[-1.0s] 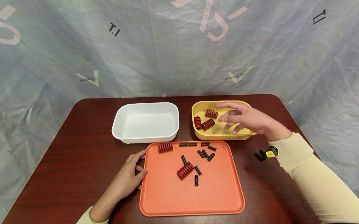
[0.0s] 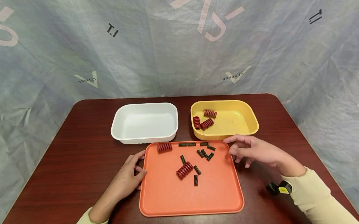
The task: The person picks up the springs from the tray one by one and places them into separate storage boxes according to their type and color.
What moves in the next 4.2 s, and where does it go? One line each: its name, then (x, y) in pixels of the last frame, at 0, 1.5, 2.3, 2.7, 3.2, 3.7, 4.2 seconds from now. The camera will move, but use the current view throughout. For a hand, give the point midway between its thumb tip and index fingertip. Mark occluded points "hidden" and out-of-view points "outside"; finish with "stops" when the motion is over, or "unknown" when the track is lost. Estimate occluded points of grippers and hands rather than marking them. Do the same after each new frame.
left hand: (148, 161) (148, 161) (147, 160) (147, 151) (169, 150) (181, 147) (183, 147)
right hand: (229, 148) (229, 157) stops

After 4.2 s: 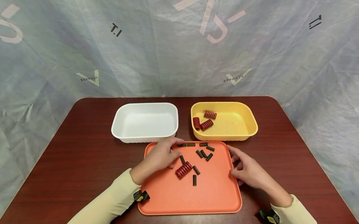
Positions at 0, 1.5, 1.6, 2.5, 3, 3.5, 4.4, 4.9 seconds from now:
small dark green spring: (183, 145) (186, 142) (184, 142) (165, 126) (154, 114) (151, 111) (149, 115) (171, 132)
left hand: (183, 147) (186, 145) (185, 144) (165, 126) (154, 114) (151, 110) (150, 114) (150, 117)

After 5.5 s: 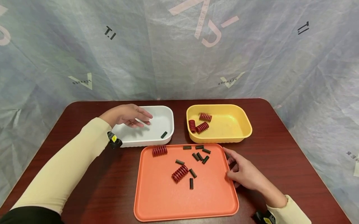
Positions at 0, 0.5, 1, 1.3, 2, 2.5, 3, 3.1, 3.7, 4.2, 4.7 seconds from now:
small dark green spring: (179, 162) (179, 162) (179, 162) (179, 162) (179, 162) (179, 162) (181, 164) (181, 165) (181, 161) (180, 159) (177, 153)
left hand: (149, 119) (153, 121) (162, 131) (170, 139) (178, 157) (181, 158) (182, 163) (181, 164) (181, 160) (181, 156) (179, 151)

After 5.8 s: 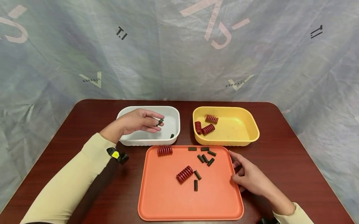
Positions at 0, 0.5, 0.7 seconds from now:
small dark green spring: (160, 122) (156, 114) hidden
left hand: (160, 121) (157, 114) unknown

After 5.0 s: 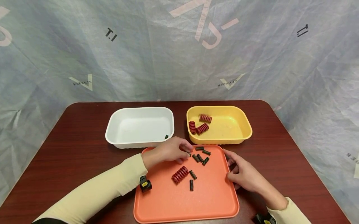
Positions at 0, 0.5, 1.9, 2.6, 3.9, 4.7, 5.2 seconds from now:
small dark green spring: (189, 154) (188, 158) (183, 149) (164, 124) (150, 115) (148, 121) (147, 122)
left hand: (192, 155) (189, 158) (186, 147) (166, 121) (151, 113) (149, 120) (148, 119)

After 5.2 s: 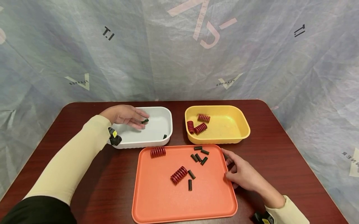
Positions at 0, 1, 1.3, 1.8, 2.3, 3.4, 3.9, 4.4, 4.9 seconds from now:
small dark green spring: (145, 121) (161, 138) (161, 138) (161, 138) (161, 138) (161, 138) (161, 138) (161, 138) hidden
small dark green spring: (194, 158) (194, 158) (194, 158) (194, 158) (194, 158) (191, 160) (192, 156) (191, 153) (185, 144)
left hand: (146, 119) (163, 121) (175, 130) (189, 144) (195, 150) (191, 159) (193, 154) (192, 150) (186, 142)

